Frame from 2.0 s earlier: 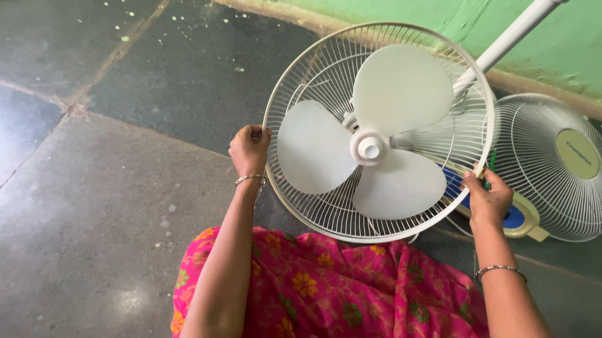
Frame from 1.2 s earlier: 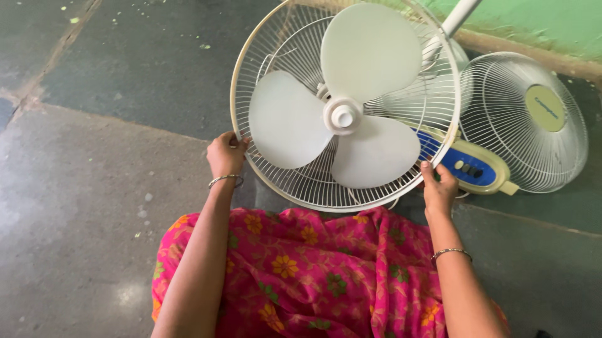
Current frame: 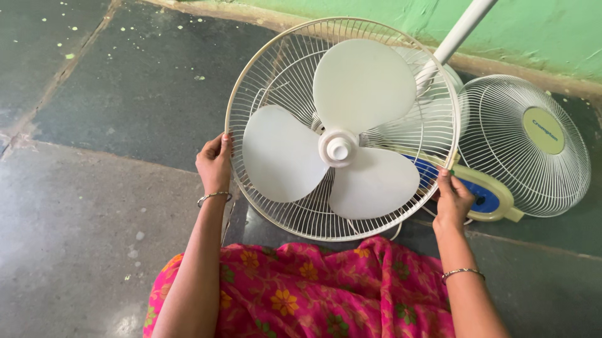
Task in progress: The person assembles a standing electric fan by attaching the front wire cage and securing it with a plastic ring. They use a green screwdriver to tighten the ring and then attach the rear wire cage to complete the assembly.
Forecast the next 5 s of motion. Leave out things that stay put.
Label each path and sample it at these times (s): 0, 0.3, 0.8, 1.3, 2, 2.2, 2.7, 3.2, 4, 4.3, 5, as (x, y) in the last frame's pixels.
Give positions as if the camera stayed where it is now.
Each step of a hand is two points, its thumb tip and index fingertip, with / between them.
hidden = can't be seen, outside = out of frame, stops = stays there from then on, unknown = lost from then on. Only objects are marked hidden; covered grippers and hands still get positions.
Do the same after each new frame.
cream plastic ring: (452, 159) (452, 154) (453, 147) (449, 145) (451, 146) (448, 148) (448, 153) stops
green screwdriver: (451, 173) (462, 157) (474, 120) (468, 98) (466, 97) (464, 96) (465, 96) (462, 127) (445, 174) (447, 178) (443, 181)
left hand: (226, 135)/(228, 133) (227, 121)/(227, 119) (256, 58)/(251, 54) (287, 36)/(286, 26) (286, 38)/(287, 32) (287, 34)/(286, 34) (286, 39)/(285, 39) (250, 78)/(248, 68) (233, 158)/(223, 137) (309, 160)/(306, 128) (454, 165)/(465, 144)
right hand: (443, 171)/(439, 168) (448, 164)/(444, 164) (458, 128)/(457, 129) (446, 104)/(449, 103) (444, 106)/(450, 105) (444, 106)/(450, 104) (443, 108)/(450, 106) (440, 138)/(444, 133) (427, 184)/(429, 177) (429, 185)/(432, 180) (425, 190)/(426, 188)

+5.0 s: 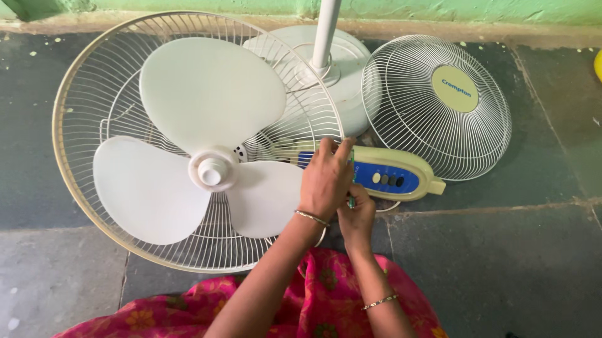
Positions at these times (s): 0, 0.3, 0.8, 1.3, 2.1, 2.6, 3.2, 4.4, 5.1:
cream plastic ring: (346, 152) (345, 153) (346, 155) (347, 156) (346, 158) (347, 158) (347, 157) (340, 169) (319, 82)
green screwdriver: (352, 178) (370, 165) (373, 173) (377, 165) (377, 162) (367, 175) (361, 181) (350, 190) (348, 102)
left hand: (348, 163)/(352, 138) (349, 163)/(352, 145) (349, 164)/(351, 147) (351, 164)/(353, 145) (348, 166)/(351, 149) (352, 171)/(354, 149) (312, 114)/(337, 87) (333, 145)/(332, 146) (159, 33)/(173, 28)
right hand: (335, 192)/(337, 189) (356, 183)/(355, 169) (368, 186)/(366, 175) (370, 180)/(369, 171) (372, 177)/(374, 164) (353, 180)/(352, 177) (341, 180)/(344, 174) (327, 193)/(333, 192) (325, 112)/(330, 108)

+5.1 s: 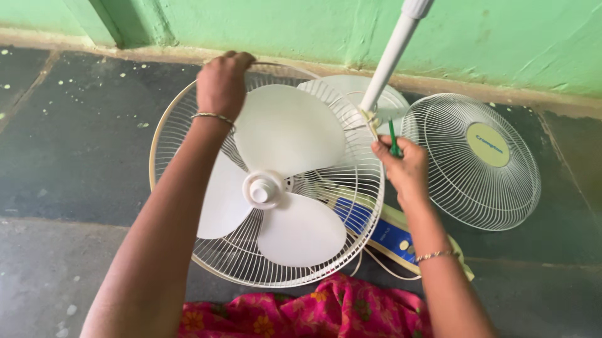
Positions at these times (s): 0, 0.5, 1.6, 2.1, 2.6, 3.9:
cream plastic ring: (370, 119) (302, 58) (201, 69) (204, 76) (211, 120) (211, 72)
green screwdriver: (393, 139) (328, 67) (374, 184) (418, 178) (284, 170) (260, 111)
white fan head with blades, rear cage and control panel: (263, 190) (260, 187) (240, 194) (269, 191) stops
left hand: (239, 65)/(251, 63) (158, 122)/(165, 119) (158, 177)/(148, 160) (167, 191)/(167, 187) (182, 201)/(177, 195) (165, 190)/(168, 184)
right hand: (372, 146)/(375, 142) (322, 76)/(327, 68) (364, 178)/(367, 162) (399, 179)/(406, 181) (271, 168)/(270, 158) (262, 119)/(256, 104)

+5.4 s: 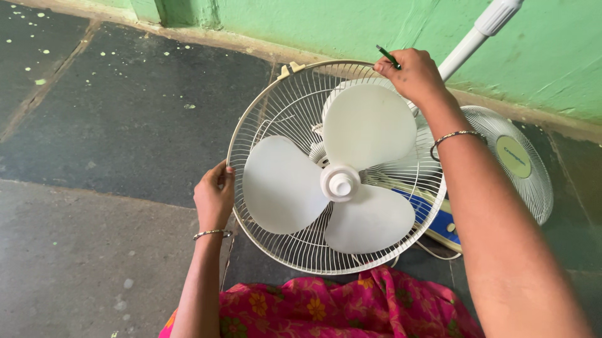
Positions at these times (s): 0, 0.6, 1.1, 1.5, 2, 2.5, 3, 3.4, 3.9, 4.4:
cream plastic ring: (290, 70) (288, 74) (288, 75) (280, 76) (278, 75) (248, 103) (245, 113) (234, 138) (233, 137) (232, 154)
green screwdriver: (388, 57) (387, 63) (411, 78) (456, 142) (445, 210) (456, 173) (462, 156) (459, 132) (460, 124) (289, 183)
left hand: (231, 168)/(227, 162) (228, 168)/(229, 165) (228, 171)/(227, 166) (226, 175)/(225, 170) (225, 186)/(224, 182) (245, 211)/(233, 217) (235, 169)/(228, 161) (239, 186)/(230, 189) (232, 155)/(225, 145) (235, 173)/(228, 165)
right hand: (375, 65)/(381, 67) (376, 67)/(385, 70) (405, 84)/(409, 80) (443, 141)/(445, 144) (433, 205)/(432, 203) (444, 171)/(446, 175) (448, 157)/(447, 158) (446, 135)/(451, 134) (451, 127)/(450, 122) (279, 185)/(279, 178)

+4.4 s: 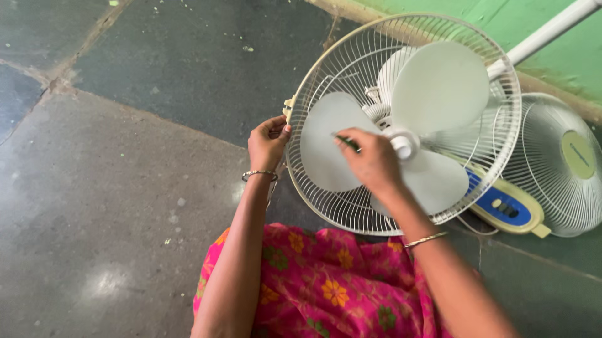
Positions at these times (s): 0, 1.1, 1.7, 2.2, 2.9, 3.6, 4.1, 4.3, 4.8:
cream plastic ring: (289, 108) (317, 141) (383, 148) (508, 197) outside outside outside outside outside
green screwdriver: (347, 142) (345, 178) (415, 203) (550, 278) outside hidden outside outside outside
left hand: (290, 127)/(283, 119) (325, 166)/(317, 155) (391, 174)/(375, 124) (510, 223)/(494, 163) outside outside outside outside outside
right hand: (338, 142)/(338, 136) (342, 189)/(338, 177) (404, 203)/(417, 185) (533, 271)/(562, 249) outside unknown

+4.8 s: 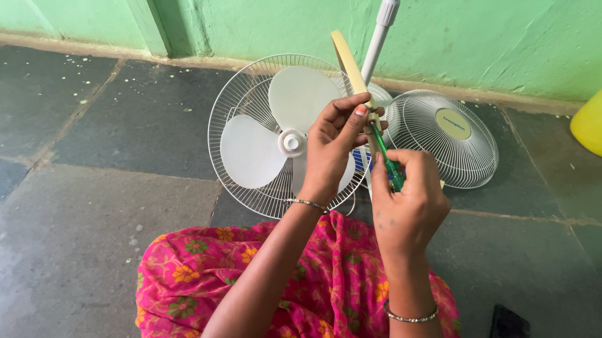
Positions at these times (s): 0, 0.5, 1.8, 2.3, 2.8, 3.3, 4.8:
cream plastic ring: (372, 115) (366, 126) (356, 131) (356, 130) (355, 131) (350, 121) (349, 123)
green screwdriver: (387, 156) (373, 146) (367, 164) (361, 156) (366, 173) (358, 152) (365, 166)
left hand: (361, 110)/(368, 97) (357, 115)/(362, 106) (344, 126)/(356, 124) (346, 128)/(361, 129) (342, 128)/(357, 127) (340, 122)/(355, 120) (340, 127)/(354, 121)
right hand: (379, 156)/(394, 157) (373, 153)/(381, 165) (361, 163)/(372, 169) (366, 165)/(373, 175) (358, 176)/(370, 167) (361, 164)/(364, 151) (357, 167)/(371, 163)

